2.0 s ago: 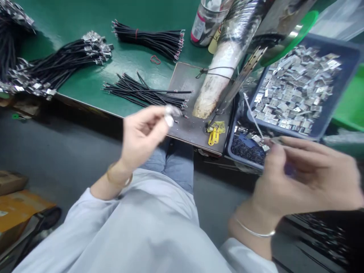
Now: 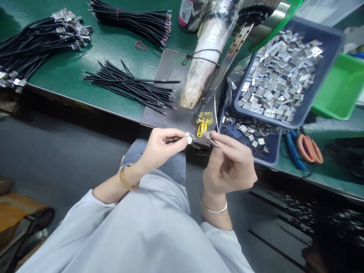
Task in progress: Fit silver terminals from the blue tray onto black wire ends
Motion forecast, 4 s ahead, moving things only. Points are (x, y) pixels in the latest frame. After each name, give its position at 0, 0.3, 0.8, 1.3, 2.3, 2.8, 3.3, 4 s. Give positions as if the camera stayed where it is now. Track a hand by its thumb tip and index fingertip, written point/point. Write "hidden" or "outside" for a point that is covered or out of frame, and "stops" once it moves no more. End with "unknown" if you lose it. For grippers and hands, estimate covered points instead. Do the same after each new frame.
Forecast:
black wire: (172, 140) (173, 139) (173, 129) (175, 123) (177, 128) (176, 125) (175, 124) (167, 132)
silver terminal: (208, 136) (203, 135) (197, 125) (198, 119) (198, 127) (196, 121) (195, 120) (193, 127)
thin silver solder wire: (216, 115) (216, 114) (215, 109) (215, 108) (212, 110) hidden hidden (209, 112)
left hand: (198, 141)/(191, 144) (193, 144)/(187, 144) (192, 128)/(191, 133) (192, 122)/(192, 129) (191, 130)/(194, 133) (189, 123)/(194, 125) (189, 123)/(194, 128) (189, 129)/(185, 130)
right hand: (210, 146)/(210, 141) (202, 142)/(204, 143) (197, 135)/(198, 138) (197, 131)/(195, 137) (199, 130)/(199, 131) (199, 126)/(200, 131) (198, 129)/(200, 134) (195, 131)/(198, 135)

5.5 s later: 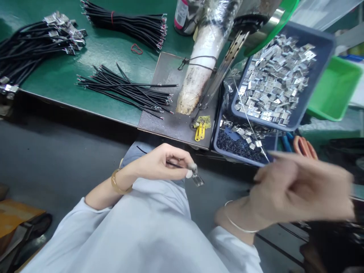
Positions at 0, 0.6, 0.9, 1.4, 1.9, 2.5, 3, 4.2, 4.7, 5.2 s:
black wire: (171, 163) (169, 140) (170, 147) (174, 151) (177, 155) (168, 143) (172, 132) hidden (190, 176) (165, 144)
silver terminal: (198, 180) (195, 140) (198, 136) (198, 141) (199, 147) (190, 140) (194, 130) hidden hidden hidden
thin silver solder wire: (250, 125) (238, 110) hidden hidden hidden hidden hidden hidden (218, 139) (232, 106)
left hand: (192, 177)/(192, 175) (197, 142)/(187, 143) (191, 142)/(184, 148) (189, 145)/(185, 156) (191, 152)/(191, 160) (189, 142)/(189, 146) (186, 130)/(189, 137) unknown
right hand: (246, 147)/(246, 146) (243, 134)/(245, 138) (205, 141)/(200, 143) (202, 140)/(196, 146) (202, 139)/(198, 147) (227, 146)/(232, 138) (197, 133)/(199, 137) (178, 158)/(187, 167) (199, 164)/(207, 176) (253, 139)/(259, 135)

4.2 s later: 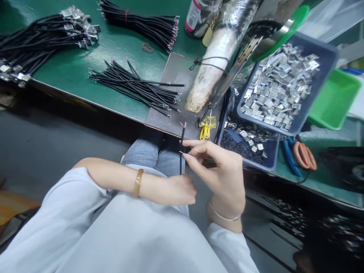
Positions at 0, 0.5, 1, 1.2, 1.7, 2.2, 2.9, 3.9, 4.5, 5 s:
black wire: hidden (197, 171) (173, 139) (174, 142) (178, 137) (182, 138) (182, 143) (180, 125) stops
silver terminal: hidden hidden hidden hidden (282, 109) (220, 136) (203, 137) (205, 122) stops
thin silver solder wire: hidden (227, 136) (240, 107) (244, 99) (251, 84) (241, 96) (220, 118) hidden (219, 116) hidden
right hand: (185, 154)/(193, 163) (207, 159)/(214, 170) (258, 140)/(264, 137) (277, 125)/(278, 134) (266, 100)/(272, 107) (224, 137)/(225, 139) (203, 141)/(202, 143) (202, 131)/(200, 138) (198, 133)/(197, 140) (201, 128)/(200, 130)

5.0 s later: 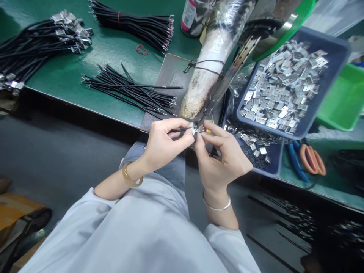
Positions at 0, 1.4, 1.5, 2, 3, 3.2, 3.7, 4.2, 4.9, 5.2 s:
black wire: (176, 131) (170, 141) (170, 139) (176, 136) (175, 134) (175, 136) (130, 116) (30, 13) hidden hidden
black wire: (158, 86) (158, 86) (158, 86) (158, 86) (158, 86) (158, 86) (158, 86) (158, 86) (155, 88) (137, 70)
silver terminal: (200, 129) (198, 145) (198, 143) (197, 132) (197, 130) (196, 132) (151, 111) outside hidden hidden
silver terminal: hidden hidden hidden hidden hidden hidden hidden hidden (244, 140) (251, 148)
thin silver solder wire: hidden (228, 133) (221, 130) hidden hidden hidden (265, 123) (243, 86) (250, 108) (256, 125)
left hand: (191, 131)/(194, 136) (187, 143)/(188, 150) (187, 141)/(187, 149) (184, 132)/(187, 139) (184, 131)/(186, 139) (184, 132)/(187, 139) (139, 114)/(142, 119) (62, 12)/(41, 9) (148, 82)/(147, 81) (144, 72)/(150, 76)
right hand: (197, 135)/(196, 137) (249, 156)/(257, 148) (223, 148)/(229, 144) (196, 137)/(197, 141) (197, 137)/(196, 142) (197, 138)/(196, 144) (285, 155)/(302, 154) (229, 126)/(243, 141) (244, 136)/(246, 147) (249, 148)/(256, 156)

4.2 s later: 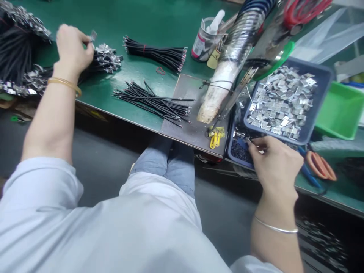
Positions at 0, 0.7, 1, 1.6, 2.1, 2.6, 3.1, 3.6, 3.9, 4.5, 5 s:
black wire: (172, 99) (173, 99) (163, 86) (191, 145) (193, 148) (191, 144) (190, 136) (191, 136) (192, 134) (191, 139) (192, 134)
silver terminal: hidden (256, 143) (263, 148) (223, 144) (214, 144) (216, 141) (213, 131) (216, 131) (215, 131) (216, 135) (216, 132)
thin silver solder wire: (250, 99) (259, 116) (265, 128) (245, 126) (229, 125) hidden hidden hidden hidden hidden hidden
left hand: (106, 45)/(91, 43) (167, 94)/(166, 94) (169, 87)/(172, 89) (223, 147)/(208, 150) (228, 150)/(208, 153) (214, 145)/(209, 146) (215, 134)/(208, 139) (218, 133)/(208, 140) (214, 133)/(208, 139) (212, 138)/(210, 143) (209, 132)/(211, 139)
right hand: (240, 132)/(254, 146) (256, 139)/(258, 150) (261, 148)/(269, 154) (224, 148)/(225, 148) (215, 149)/(214, 149) (220, 148)/(222, 148) (214, 140)/(213, 144) (212, 143)/(213, 147) (213, 140)/(214, 144) (216, 140)/(217, 142) (215, 138)/(216, 141)

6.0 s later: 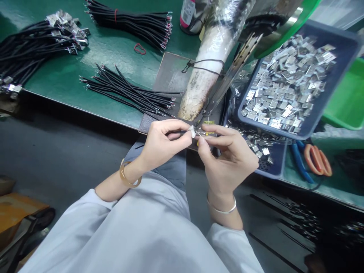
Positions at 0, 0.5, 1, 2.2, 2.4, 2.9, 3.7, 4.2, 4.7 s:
black wire: (175, 133) (170, 140) (170, 140) (168, 142) (168, 145) (166, 144) (170, 151) (177, 158) (177, 163)
silver terminal: (199, 131) (199, 138) (196, 133) (192, 136) (193, 141) (190, 147) (199, 142) (200, 146) (200, 156)
left hand: (192, 133)/(194, 140) (195, 139)/(189, 139) (189, 137)/(192, 139) (188, 138)/(188, 139) (190, 145)/(189, 144) (188, 149)/(183, 144) (190, 147)/(184, 155) (190, 150)/(185, 160) (193, 161)/(195, 166)
right hand: (198, 138)/(201, 144) (200, 141)/(200, 148) (198, 139)/(199, 144) (192, 142)/(194, 151) (197, 148)/(196, 155) (239, 139)/(236, 144) (217, 151)/(217, 151) (201, 146)/(195, 154) (207, 149)/(203, 155)

